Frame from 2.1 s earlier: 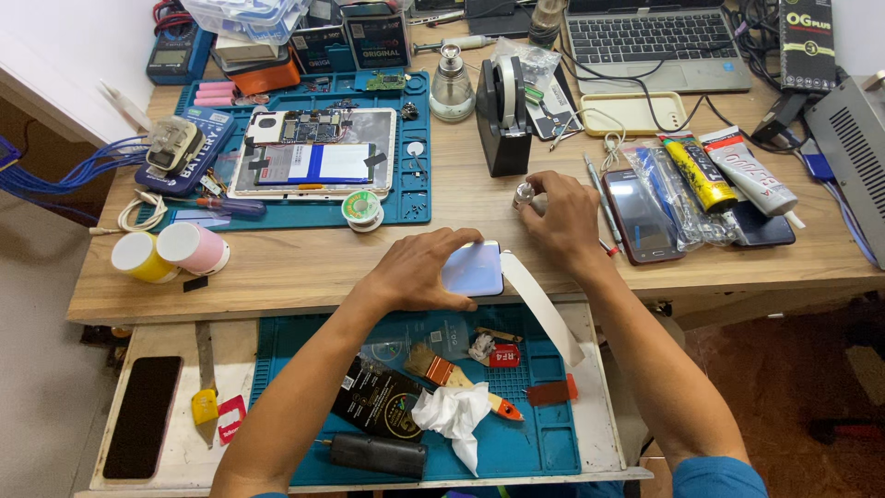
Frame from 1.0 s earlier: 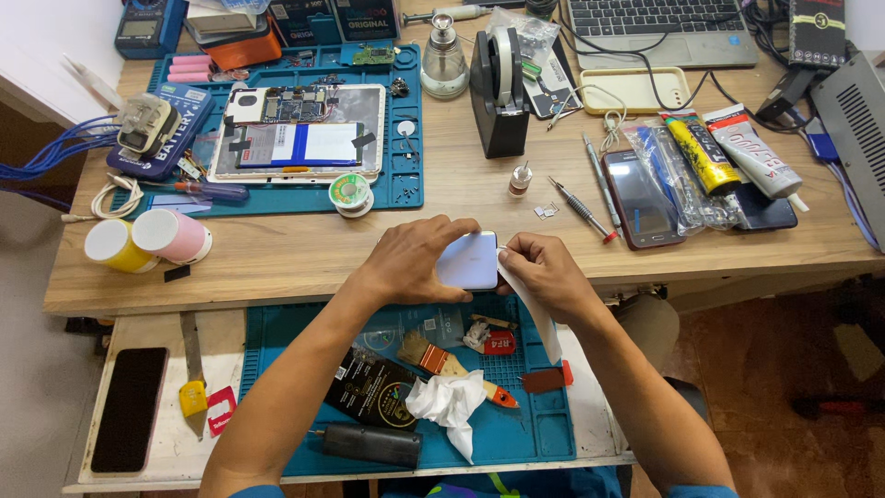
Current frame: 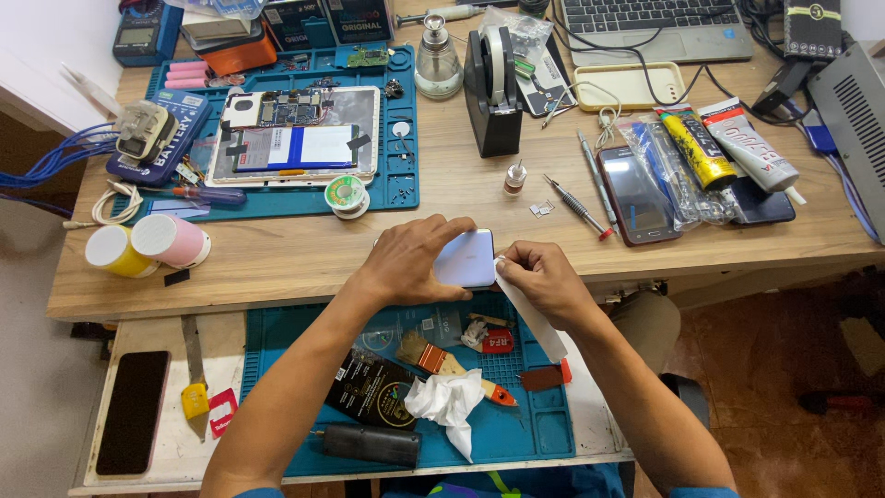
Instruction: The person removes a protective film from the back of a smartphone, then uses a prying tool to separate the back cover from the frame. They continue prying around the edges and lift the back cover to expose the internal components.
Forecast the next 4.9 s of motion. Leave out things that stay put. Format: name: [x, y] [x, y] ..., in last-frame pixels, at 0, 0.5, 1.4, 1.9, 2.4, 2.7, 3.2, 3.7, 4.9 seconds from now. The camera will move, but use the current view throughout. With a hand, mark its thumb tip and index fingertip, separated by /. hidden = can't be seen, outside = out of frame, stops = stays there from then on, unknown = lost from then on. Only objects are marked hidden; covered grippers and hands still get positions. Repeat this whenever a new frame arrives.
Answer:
thin white plastic prying strip: [532, 310] [529, 310] [518, 303] [520, 297] [528, 292] [534, 301] [537, 306] [531, 313] [518, 312]
right hand: [496, 263]/[498, 274] [496, 266]/[497, 277] [500, 241]/[497, 260] [501, 233]/[498, 251] [492, 232]/[493, 253] [496, 244]/[496, 263] [500, 254]/[501, 270] stops

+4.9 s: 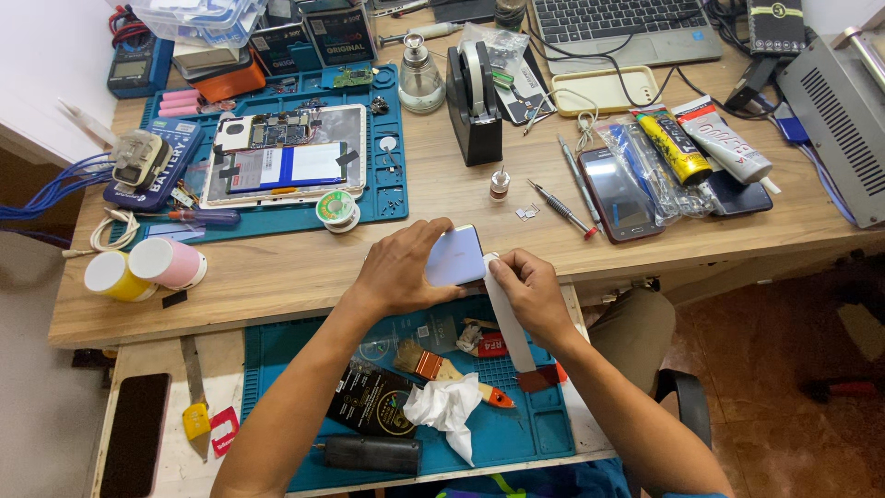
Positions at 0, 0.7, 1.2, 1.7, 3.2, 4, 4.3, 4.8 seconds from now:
lavender smartphone: [441, 259] [443, 260] [442, 263] [443, 267] [444, 268] [440, 292] stops
thin white plastic prying strip: [509, 314] [501, 323] [511, 321] [510, 315] [524, 320] [521, 284] [517, 277] [516, 303]
left hand: [463, 293]/[452, 224] [468, 293]/[453, 226] [457, 297]/[456, 229] [458, 302]/[457, 232] [463, 303]/[460, 234] [465, 274]/[447, 244] [459, 256]/[455, 229] [458, 255]/[454, 227]
right hand: [493, 260]/[490, 276] [496, 259]/[490, 276] [488, 256]/[487, 277] [492, 248]/[489, 272] [484, 271]/[486, 288] [486, 234]/[492, 248] stops

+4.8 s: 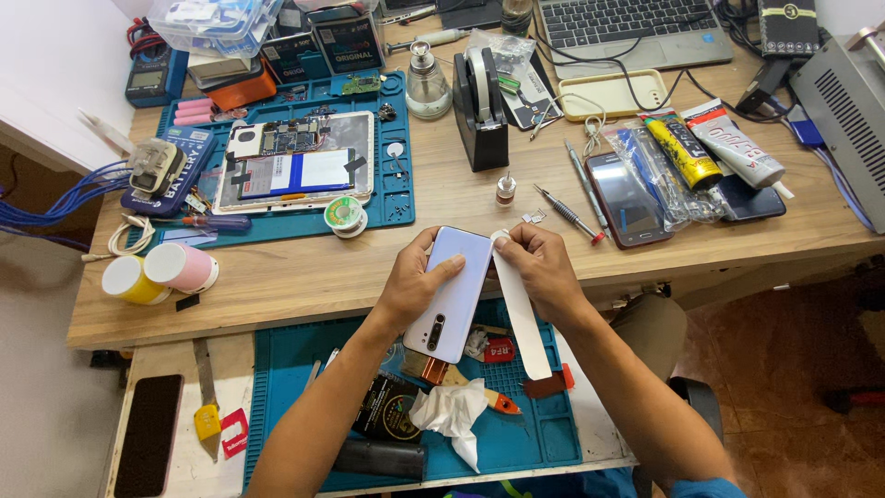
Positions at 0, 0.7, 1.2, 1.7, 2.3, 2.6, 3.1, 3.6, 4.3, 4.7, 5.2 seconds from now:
thin white plastic prying strip: [521, 307] [500, 276] [498, 279] [499, 277] [500, 280] [499, 278] [501, 279] [501, 277] [499, 271] [504, 278] [505, 282]
small needle-tip dropper bottle: [505, 190] [506, 189] [505, 216] [510, 214] hidden hidden hidden [516, 188] [489, 193] stops
left hand: [463, 259]/[459, 232] [444, 249]/[441, 226] [443, 250]/[441, 228] [444, 251]/[443, 230] [445, 251]/[444, 231] [446, 251]/[443, 232] [445, 252]/[444, 232] [443, 248]/[442, 228] [440, 247]/[439, 228] [448, 253]/[445, 231] [451, 253]/[445, 229]
right hand: [493, 237]/[495, 251] [494, 206]/[510, 175] [516, 218]/[505, 204] [510, 213]/[496, 208] [508, 208]/[493, 211] [508, 209]/[493, 211] [511, 203]/[493, 206] [514, 193]/[519, 174] [509, 188]/[509, 172] [481, 229]/[479, 239] [481, 234]/[480, 245]

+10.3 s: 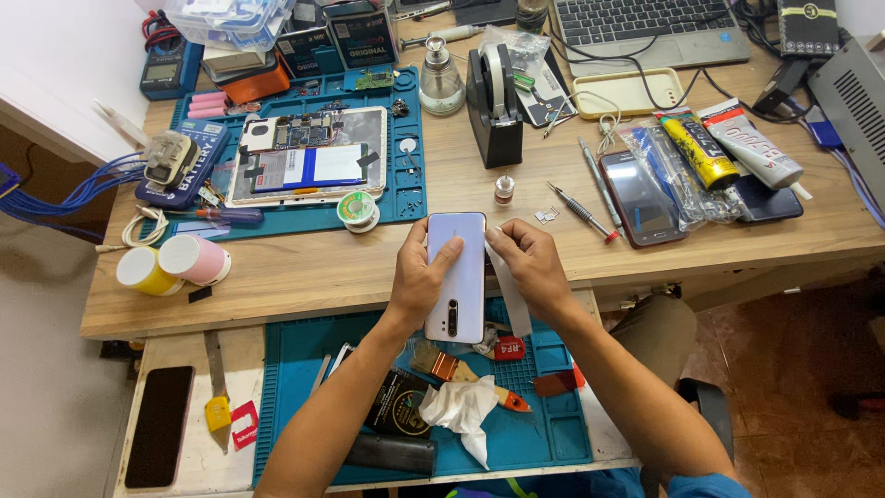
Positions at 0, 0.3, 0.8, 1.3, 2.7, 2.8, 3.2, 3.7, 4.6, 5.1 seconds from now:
small needle-tip dropper bottle: [505, 188] [505, 188] [505, 188] [505, 188] [505, 188] [505, 188] [510, 206] [506, 220] hidden hidden
right hand: [488, 230]/[486, 245] [486, 235]/[482, 244] [485, 247]/[481, 258] [489, 239]/[487, 251] [501, 214]/[532, 162] [495, 209]/[519, 167] [511, 215]/[501, 195] [506, 219]/[484, 218] [502, 217]/[482, 217] [502, 233]/[480, 233]

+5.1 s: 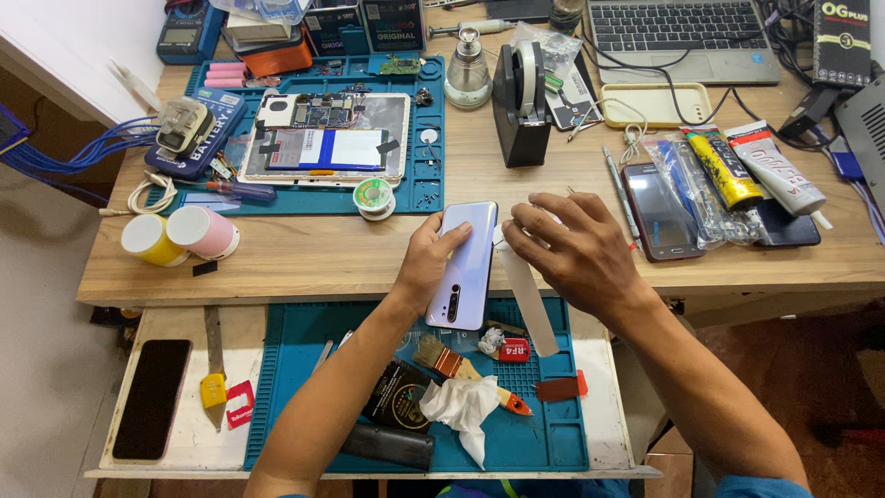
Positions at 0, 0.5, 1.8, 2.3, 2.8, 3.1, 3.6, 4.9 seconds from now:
small needle-tip dropper bottle: hidden hidden hidden hidden hidden [557, 217] [539, 190] [540, 191]
right hand: [528, 234]/[507, 232] [525, 247]/[505, 243] [520, 287]/[497, 284] [518, 305]/[496, 302] [514, 318]/[495, 315] [542, 226]/[557, 200] [533, 196]/[543, 174] [505, 230]/[502, 238]

